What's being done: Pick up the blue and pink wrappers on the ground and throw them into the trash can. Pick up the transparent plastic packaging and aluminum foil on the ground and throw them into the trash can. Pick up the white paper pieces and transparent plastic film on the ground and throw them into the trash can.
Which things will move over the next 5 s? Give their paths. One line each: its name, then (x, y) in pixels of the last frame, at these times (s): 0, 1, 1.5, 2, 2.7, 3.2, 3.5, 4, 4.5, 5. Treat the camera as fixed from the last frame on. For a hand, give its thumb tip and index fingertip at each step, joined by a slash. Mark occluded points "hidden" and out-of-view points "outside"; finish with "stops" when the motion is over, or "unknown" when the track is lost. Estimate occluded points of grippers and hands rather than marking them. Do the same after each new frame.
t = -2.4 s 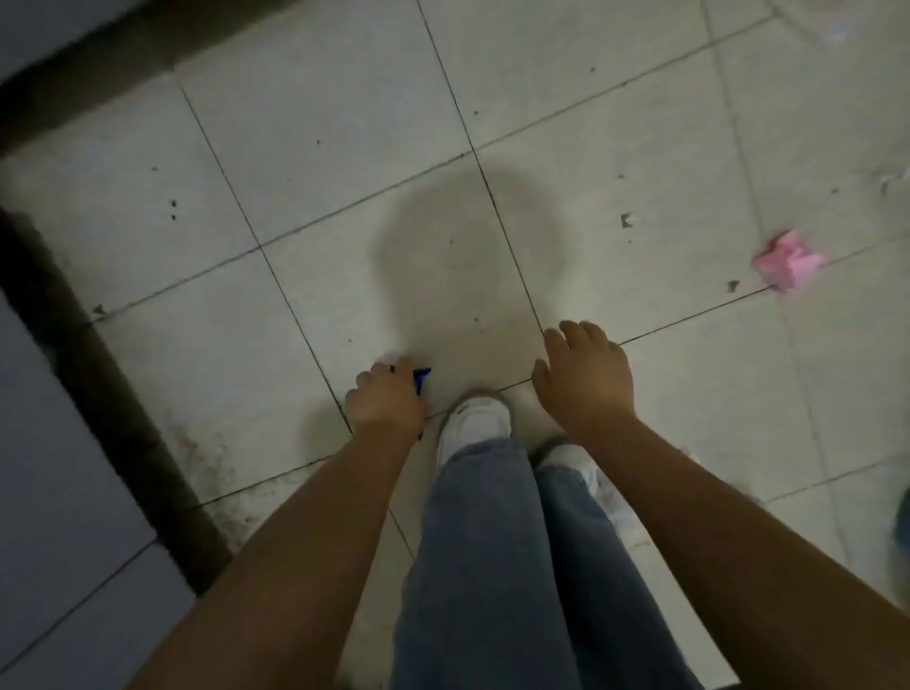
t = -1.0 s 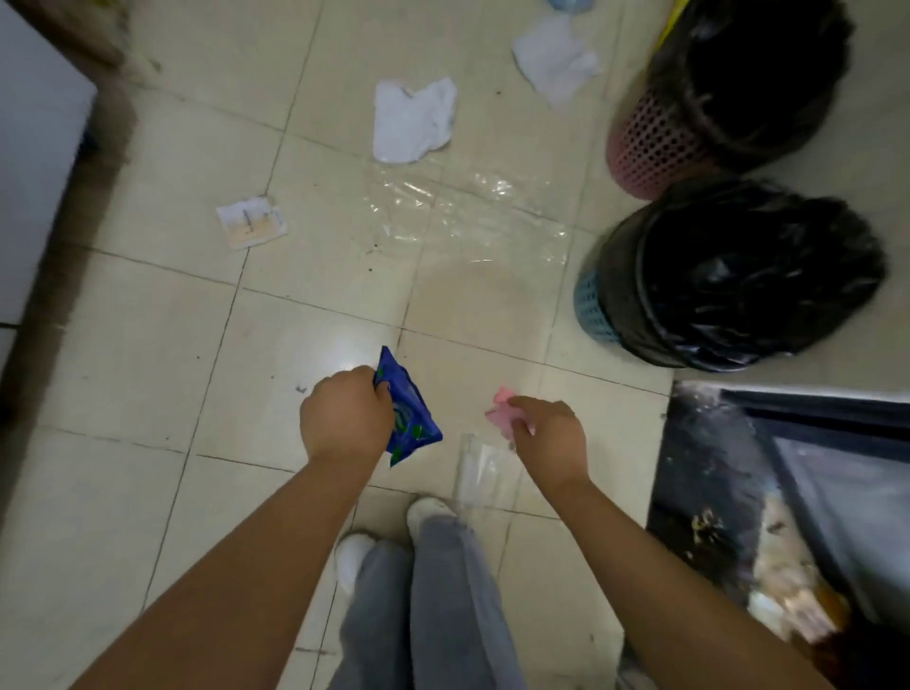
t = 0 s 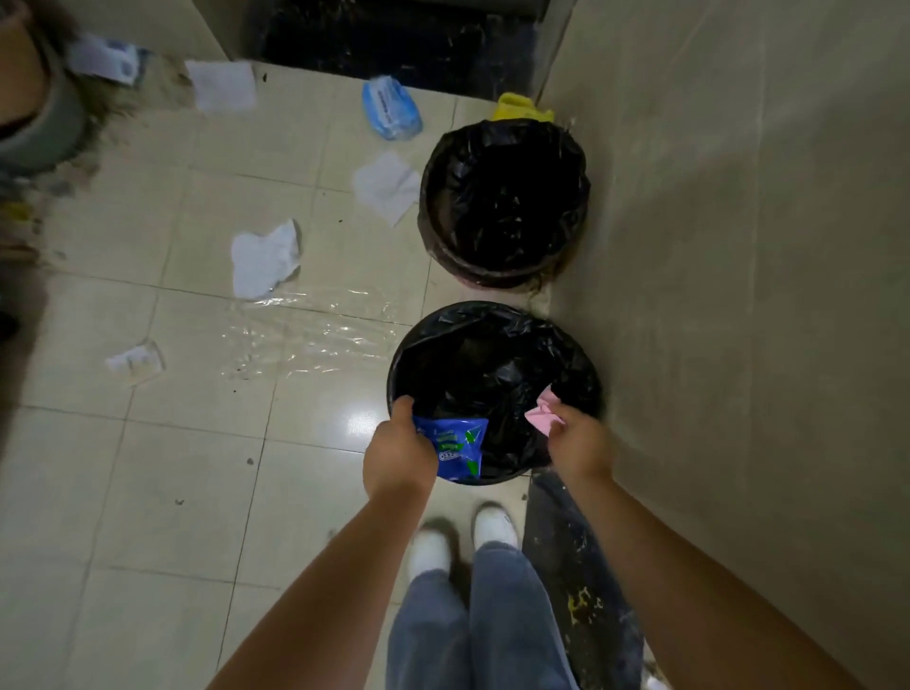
dark blue wrapper: (452, 447) (455, 402) (458, 393) (458, 393) (458, 393) (458, 393) (458, 393) (458, 393) hidden hidden
pink wrapper: (545, 411) (469, 396) (474, 409) (474, 409) (474, 409) (474, 409) hidden hidden hidden hidden
small transparent plastic packaging: (330, 563) (330, 563) (330, 563) (330, 563) (329, 556) (343, 474) (427, 396) hidden hidden hidden
crumpled aluminum foil: hidden hidden (382, 529) (382, 529) (373, 536) (422, 492) (493, 426) hidden hidden hidden
left hand: (405, 433)/(407, 399) (435, 413)/(439, 383) (352, 497)/(349, 465) (255, 610)/(248, 575) (312, 556)/(313, 547) (310, 485)/(318, 486) (394, 392)/(394, 396) (362, 330)/(361, 299) (82, 312)/(81, 285) (120, 372)/(107, 344)
right hand: (561, 423)/(547, 400) (483, 406)/(480, 390) (452, 460)/(455, 430) (348, 582)/(369, 556) (363, 547)/(370, 521) (401, 512)/(424, 472) (471, 437)/(507, 406) (423, 347)/(446, 318) (194, 298)/(230, 270) (194, 363)/(205, 331)

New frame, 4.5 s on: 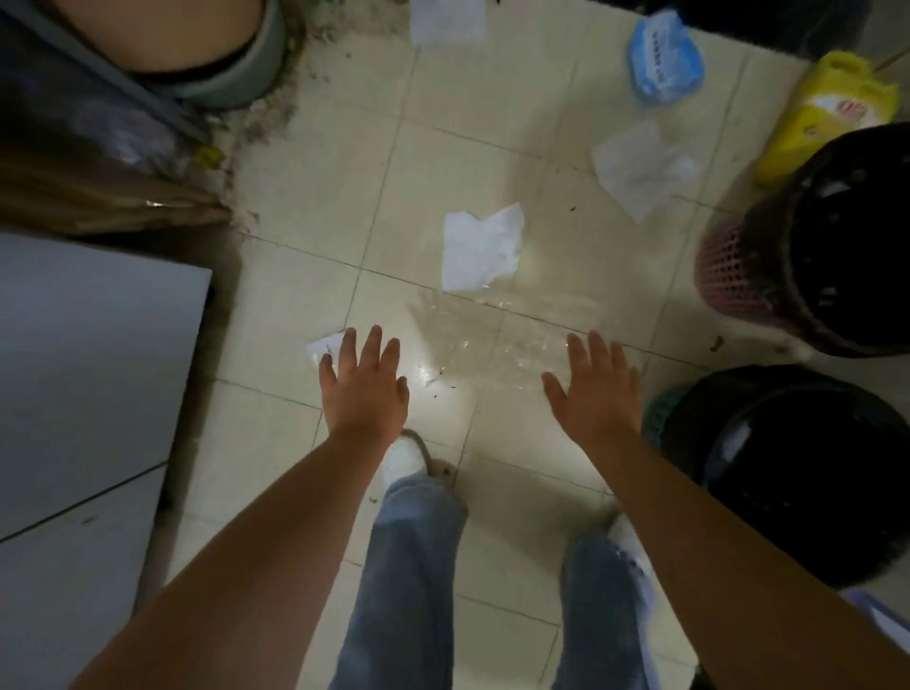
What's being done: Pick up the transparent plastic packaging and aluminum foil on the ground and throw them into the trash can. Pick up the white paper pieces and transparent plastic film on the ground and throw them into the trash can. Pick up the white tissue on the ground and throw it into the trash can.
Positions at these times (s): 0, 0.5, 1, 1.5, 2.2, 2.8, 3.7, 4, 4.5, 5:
small printed white paper piece: (327, 349) (327, 349) (339, 354) (558, 334) outside (786, 447) hidden hidden hidden hidden
large transparent plastic film: (509, 341) (509, 341) (524, 356) (629, 385) outside (760, 483) hidden hidden hidden hidden
crumpled white tissue: (481, 249) (481, 249) (481, 249) (481, 249) (481, 249) (481, 249) (481, 249) (481, 249) (481, 249) (515, 225)
left hand: (404, 367)/(390, 325) (337, 374)/(320, 339) (339, 367)/(338, 364) (527, 365)/(517, 374) outside (777, 459)/(763, 446) (746, 159)/(735, 116) (487, 65)/(497, 40) (497, 209)/(525, 196) (517, 209)/(513, 210)
right hand: (545, 369)/(572, 326) (420, 378)/(426, 338) (439, 368)/(439, 364) (666, 425)/(672, 369) outside (780, 521)/(767, 510) (830, 285)/(849, 238) (632, 122)/(662, 106) (591, 210)/(600, 208) (621, 181)/(626, 171)

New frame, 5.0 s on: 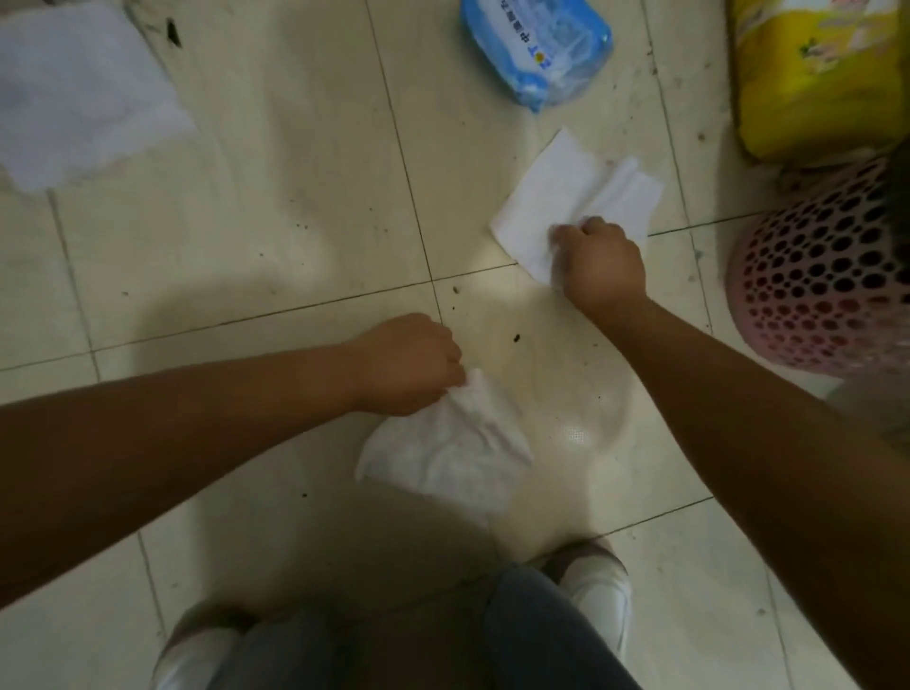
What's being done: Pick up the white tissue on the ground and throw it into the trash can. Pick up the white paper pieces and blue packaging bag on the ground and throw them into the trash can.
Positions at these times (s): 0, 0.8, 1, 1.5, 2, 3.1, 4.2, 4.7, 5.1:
creased white tissue: (573, 206) outside hidden outside hidden hidden hidden hidden hidden
flat square white paper sheet: (82, 88) (82, 88) (82, 88) (82, 88) (82, 88) (8, 54) outside hidden outside
light blue packaging bag: (537, 46) (537, 46) (537, 46) (537, 46) (537, 46) (537, 46) hidden hidden outside
right hand: (574, 252)/(565, 227) outside unknown

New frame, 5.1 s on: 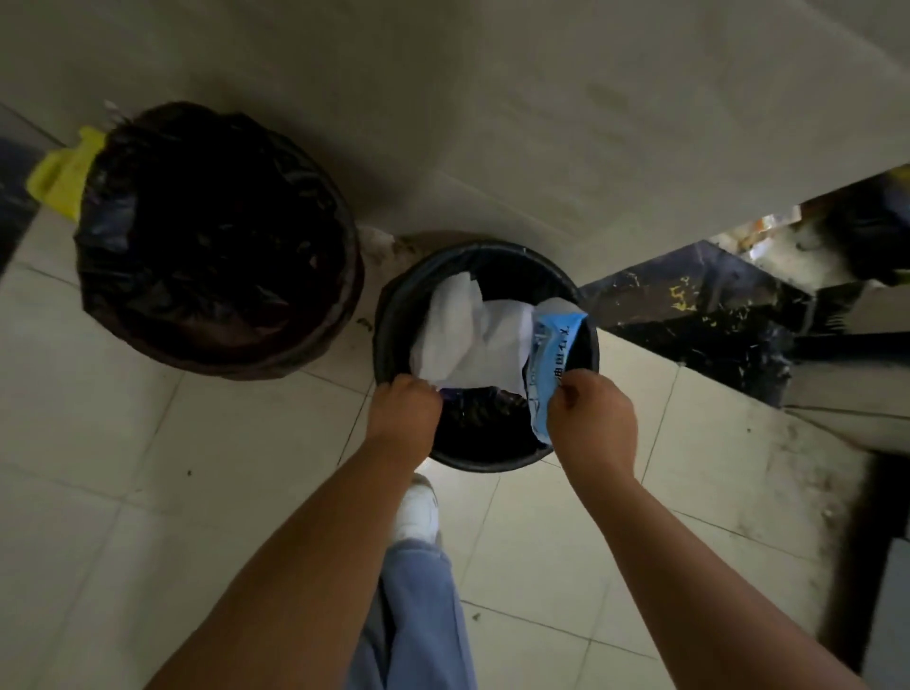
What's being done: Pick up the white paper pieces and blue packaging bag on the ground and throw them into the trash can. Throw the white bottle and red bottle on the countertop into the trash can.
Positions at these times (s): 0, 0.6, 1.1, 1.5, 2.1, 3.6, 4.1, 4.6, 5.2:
flat square white paper sheet: (448, 330) (428, 370) (428, 370) (428, 370) (428, 370) (428, 370) (428, 370) (428, 370) hidden
light blue packaging bag: (552, 367) (488, 356) stops
left hand: (418, 403)/(429, 397) (127, 310)/(117, 204) unknown
right hand: (568, 383)/(563, 378) (314, 337)/(338, 243) unknown

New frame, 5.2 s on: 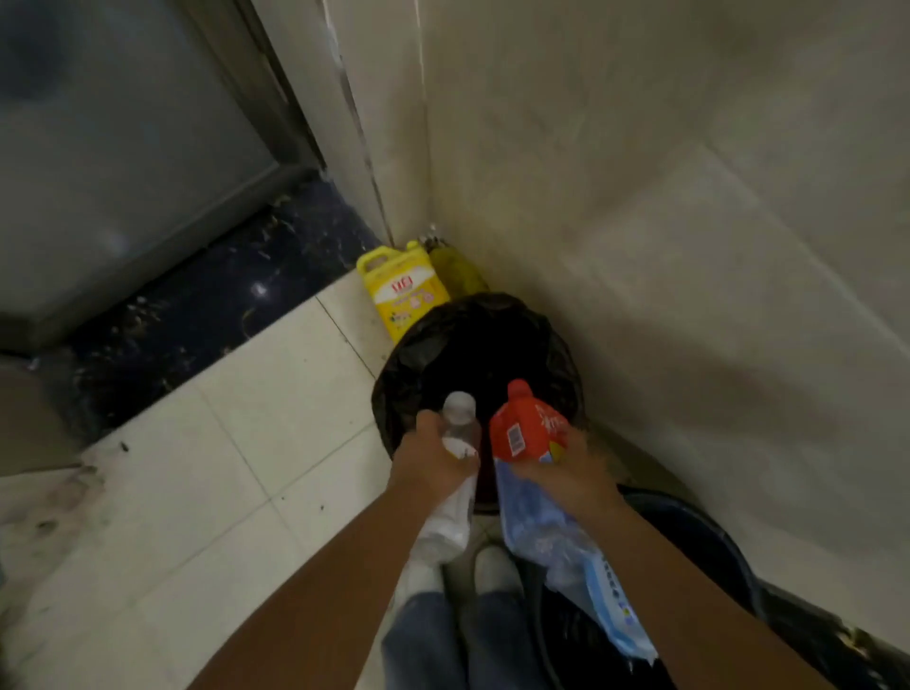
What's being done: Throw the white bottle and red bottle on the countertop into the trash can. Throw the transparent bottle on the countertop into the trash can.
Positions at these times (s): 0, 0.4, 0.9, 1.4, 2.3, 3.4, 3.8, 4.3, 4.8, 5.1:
white bottle: (452, 477) (446, 390) stops
red-labelled bottle: (533, 462) (492, 380) stops
left hand: (474, 455)/(439, 425) (437, 431)/(433, 396) unknown
right hand: (500, 463)/(548, 425) (507, 442)/(522, 399) unknown

